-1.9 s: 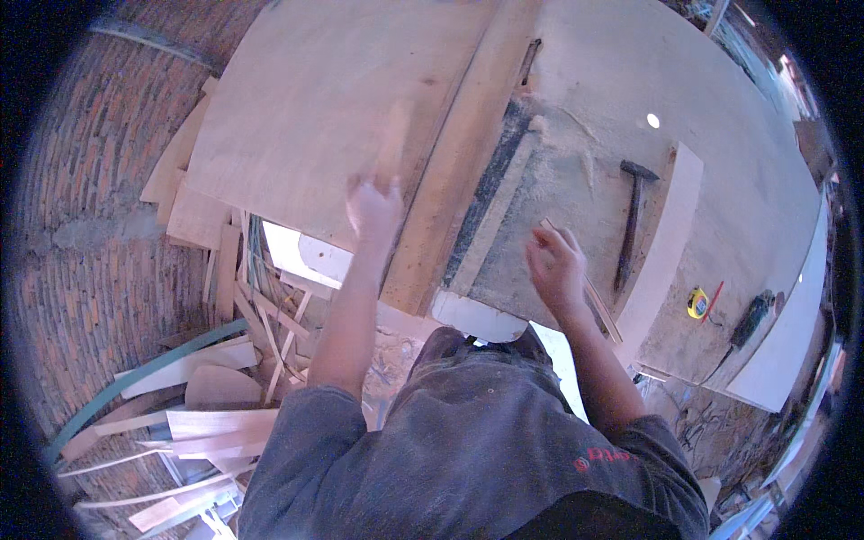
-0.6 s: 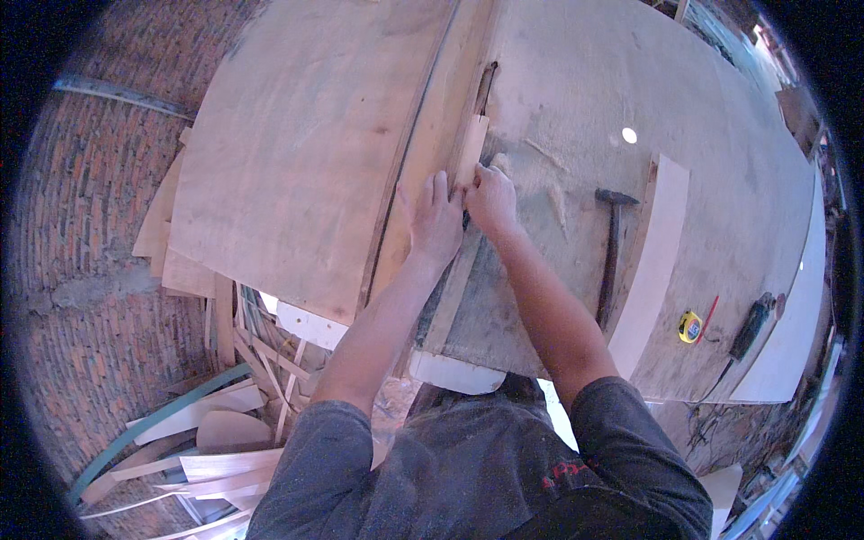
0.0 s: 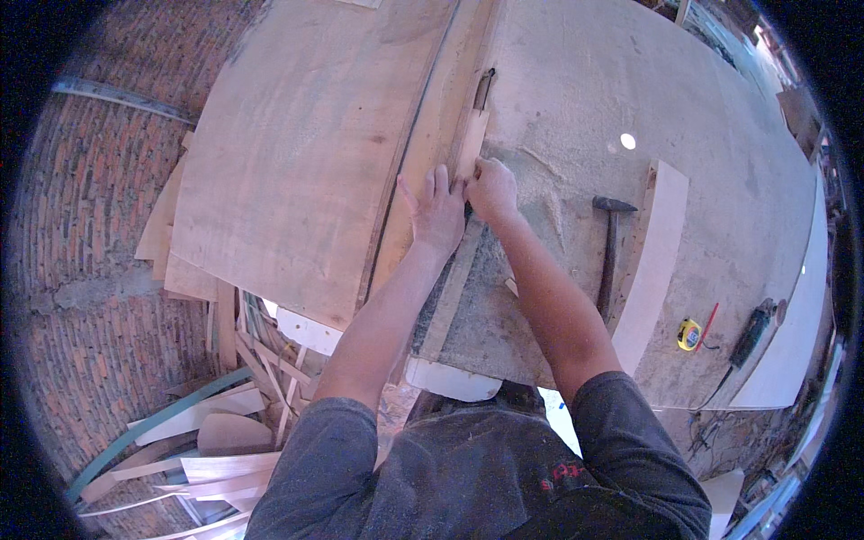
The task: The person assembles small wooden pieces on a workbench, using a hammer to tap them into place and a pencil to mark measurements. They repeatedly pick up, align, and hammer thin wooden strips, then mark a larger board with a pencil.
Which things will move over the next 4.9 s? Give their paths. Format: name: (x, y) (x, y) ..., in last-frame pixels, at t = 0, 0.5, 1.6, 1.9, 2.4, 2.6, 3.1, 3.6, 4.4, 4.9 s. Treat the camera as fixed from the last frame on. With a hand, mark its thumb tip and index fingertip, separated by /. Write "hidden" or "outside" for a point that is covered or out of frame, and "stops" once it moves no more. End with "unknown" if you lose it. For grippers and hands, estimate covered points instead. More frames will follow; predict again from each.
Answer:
short flat wooden strip: (470, 146) (469, 144) (395, 313) (374, 331) (337, 337) (340, 358) (280, 406) (260, 414) (273, 413) (277, 409)
thin narrow wooden stick: (514, 288) (514, 288) (514, 288) (559, 329) (476, 304) (380, 342) (308, 404) (287, 428) (291, 422) (295, 416)
left hand: (454, 195)/(455, 178) (453, 192)/(457, 174) (379, 270)/(392, 269) (359, 290)/(372, 284) (296, 301)/(327, 286) (276, 318)/(310, 293) (224, 383)/(250, 362) (220, 399)/(232, 380) (228, 404)/(242, 365) (230, 405)/(252, 361)
right hand: (472, 179)/(477, 175) (471, 173)/(476, 167) (444, 332)/(449, 310) (522, 317)/(533, 299) (465, 323)/(476, 294) (378, 370)/(378, 344) (318, 414)/(295, 412) (307, 435)/(276, 440) (314, 433)/(282, 435) (319, 428)/(288, 432)

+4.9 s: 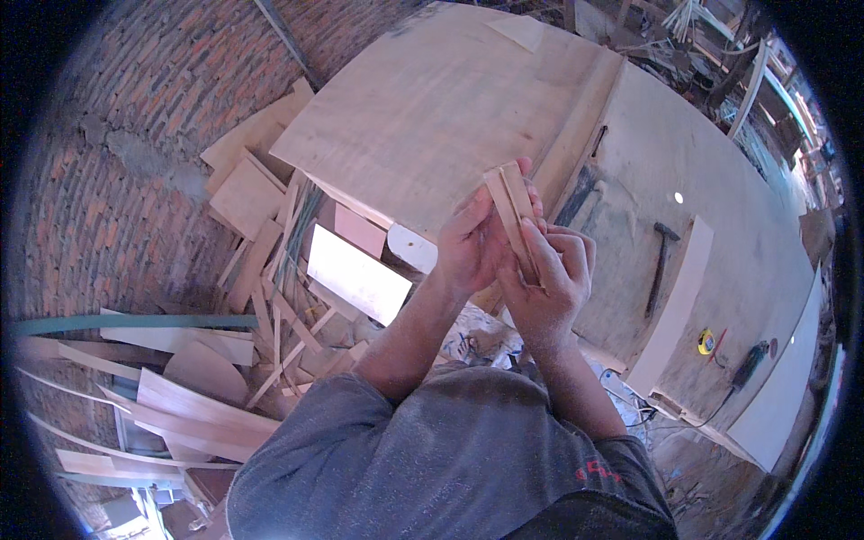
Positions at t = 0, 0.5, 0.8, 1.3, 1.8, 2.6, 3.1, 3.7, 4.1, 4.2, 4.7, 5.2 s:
short flat wooden strip: (520, 205) (519, 202) (526, 204) (529, 205) (531, 200) (536, 195) (536, 204) (655, 315) (713, 334) (717, 329) (718, 342) (718, 342)
thin narrow wooden stick: (513, 229) (512, 229) (519, 231) (524, 231) (527, 224) (527, 225) (526, 233) (651, 324) (710, 345) (713, 344) (716, 362) (716, 362)
wide pale wooden board: (678, 306) (678, 306) (678, 306) (678, 306) (678, 306) (678, 306) (678, 306) (678, 306) (678, 306) (678, 306) (674, 301) (711, 317)
left hand: (476, 186)/(523, 162) (478, 186)/(524, 164) (485, 185)/(527, 165) (491, 183)/(534, 169) (494, 180)/(534, 169) (497, 173)/(536, 166) (502, 177)/(538, 176) (569, 293)/(570, 290) (594, 361)/(585, 361) (597, 365)/(586, 366) (607, 362)/(596, 358) (610, 363)/(608, 342)
right hand: (515, 257)/(528, 222) (513, 256)/(526, 222) (516, 253)/(531, 221) (519, 255)/(532, 222) (519, 244)/(534, 215) (524, 239)/(537, 213) (526, 243)/(539, 219) (644, 333)/(655, 322) (702, 337)/(711, 332) (706, 335)/(717, 326) (609, 392)/(628, 361) (654, 378)/(668, 368)

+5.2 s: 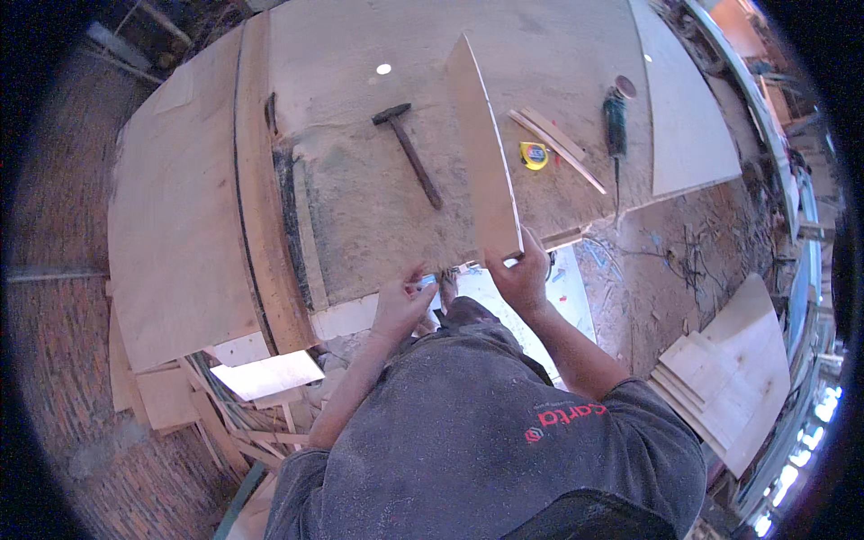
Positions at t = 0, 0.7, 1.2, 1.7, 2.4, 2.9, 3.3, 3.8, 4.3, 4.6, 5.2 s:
wide pale wooden board: (486, 148) (476, 166) (548, 102) (563, 82) (497, 161) (486, 174) (490, 158) (437, 171) (437, 232) (455, 242) (457, 240)
red pencil: hidden hidden hidden (595, 215) (561, 249) (548, 245) (547, 221) (498, 125) (456, 199) (456, 214) (444, 170)
left hand: (434, 285)/(421, 265) (452, 249)/(438, 217) (542, 165)/(527, 115) (546, 115)/(535, 74) (471, 218)/(474, 193) (461, 237)/(455, 204) (463, 214)/(468, 189) (370, 224)/(411, 205) (312, 273)/(351, 262) (364, 271)/(372, 265) (366, 269)/(372, 262)
right hand: (491, 255)/(500, 231) (546, 203)/(550, 203) (545, 165)/(554, 165) (571, 233)/(574, 235) (539, 265)/(544, 265) (525, 244)/(519, 242) (521, 210)/(532, 183) (472, 137)/(466, 109) (438, 221)/(447, 197) (436, 226)/(444, 209) (435, 172)/(453, 164)

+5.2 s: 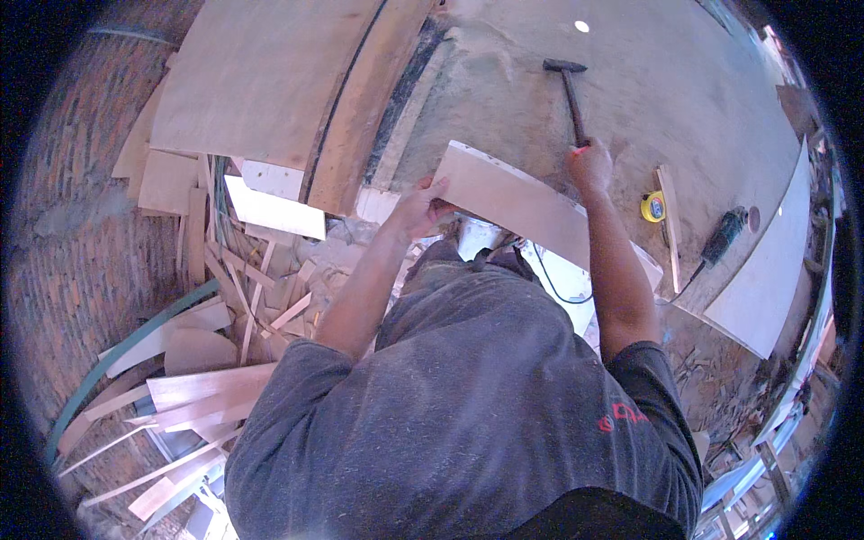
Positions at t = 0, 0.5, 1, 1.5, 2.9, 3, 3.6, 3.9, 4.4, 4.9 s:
wide pale wooden board: (543, 216) (548, 216) (557, 217) (551, 217) (563, 206) (558, 205) (537, 196) (540, 199) (572, 222) (582, 237)
red pencil: (576, 151) (634, 206) (626, 249) (613, 259) (623, 250) (617, 250) (598, 226) (595, 234) (594, 285) (513, 397)
dark-handled hammer: (574, 108) (614, 143) (622, 158) stops
left hand: (444, 179)/(451, 176) (448, 178)/(457, 176) (455, 177)/(460, 173) (447, 177)/(460, 177) (459, 173)/(466, 166) (449, 174)/(454, 167) (445, 190)/(426, 162) (457, 173)/(439, 140) (481, 191)/(481, 151) (546, 316)/(566, 306)
right hand: (563, 144)/(581, 150) (631, 181)/(640, 185) (611, 234)/(631, 221) (590, 278)/(619, 224) (605, 270)/(634, 220) (596, 265)/(623, 215) (587, 246)/(601, 196) (586, 247)/(601, 205) (580, 281)/(610, 272) (522, 395)/(525, 395)

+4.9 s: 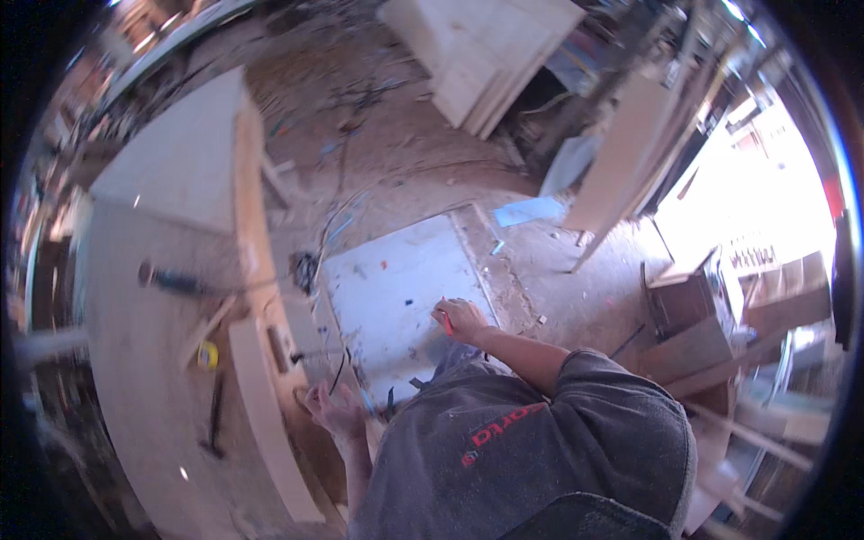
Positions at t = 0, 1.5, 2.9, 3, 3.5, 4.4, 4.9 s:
red pencil: (447, 321) hidden (346, 327) (308, 352) (166, 308) (205, 224) (204, 266)
teal angle grinder: (175, 281) (175, 281) (175, 281) (175, 281) (175, 281) (184, 226) (206, 135)
long wooden slat: hidden hidden (339, 399) (312, 356) (178, 397) (152, 424) (193, 413)
left hand: (343, 389)/(323, 380) (460, 267)/(450, 279) (420, 373)/(394, 366) (363, 434)/(336, 405) (300, 524)/(268, 490) (250, 505)/(247, 489) (255, 491)/(254, 477)
right hand: (436, 319)/(437, 309) (622, 109)/(630, 110) (371, 350)/(322, 355) (340, 362)/(306, 375) (176, 345)/(143, 343) (206, 236)/(202, 225) (211, 149)/(218, 145)

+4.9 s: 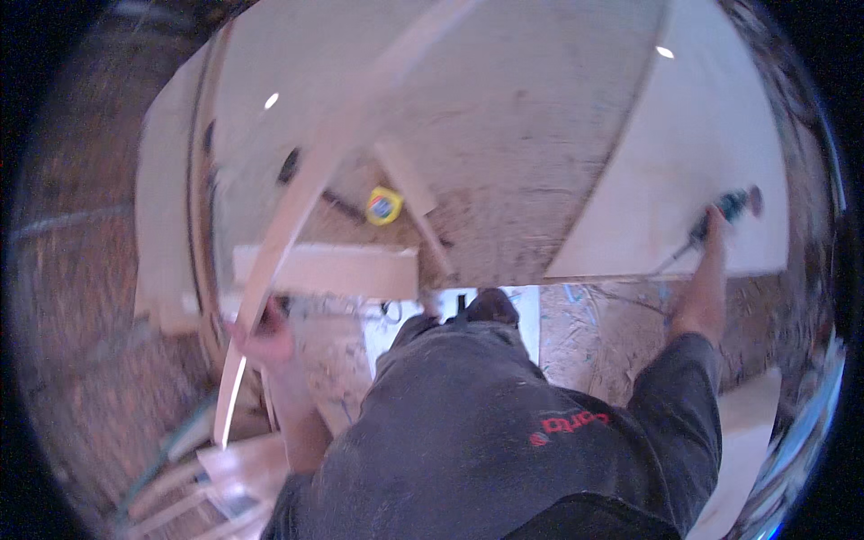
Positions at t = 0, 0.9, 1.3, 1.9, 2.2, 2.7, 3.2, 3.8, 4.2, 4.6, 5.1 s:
short flat wooden strip: (406, 174) (395, 179) (457, 108) (456, 100) stops
thin narrow wooden stick: (423, 223) (407, 201) (480, 131) (471, 123) stops
wide pale wooden board: (328, 271) (328, 271) (328, 271) (328, 271) (328, 271) (328, 271) (332, 259) (358, 249) (368, 234) stops
red pencil: (527, 197) (403, 193) (466, 127) (561, 137) (626, 151) (455, 225) (505, 182) (578, 162) (619, 159) (633, 160) (552, 179)
dark-handled hammer: (325, 194) (325, 194) (325, 194) (361, 149) (373, 147) stops
yellow tape measure: (383, 205) (378, 202) (409, 174) (453, 138) stops
long wooden slat: (317, 169) (318, 218) (255, 229) (281, 279) (304, 282) (411, 241) (379, 220) (415, 199) (484, 203) (501, 202) (423, 232)
left hand: (224, 318)/(243, 292) (234, 347)/(253, 320) (212, 377)/(218, 356) (222, 373)/(235, 352) (232, 346)/(255, 322) (251, 286)/(283, 273) (338, 294)/(314, 244) (377, 269)/(342, 227) (387, 276)/(367, 260) (295, 297)/(263, 303) (309, 287)/(272, 279)
right hand: (705, 201)/(707, 209) (380, 213)/(398, 174) (455, 136)/(453, 114) (437, 157)/(435, 143) (593, 122)/(608, 107) (446, 250)/(423, 205) (495, 216)/(475, 172) (565, 191)/(554, 156) (613, 181)/(601, 151) (627, 180)/(620, 154) (551, 200)/(530, 162)

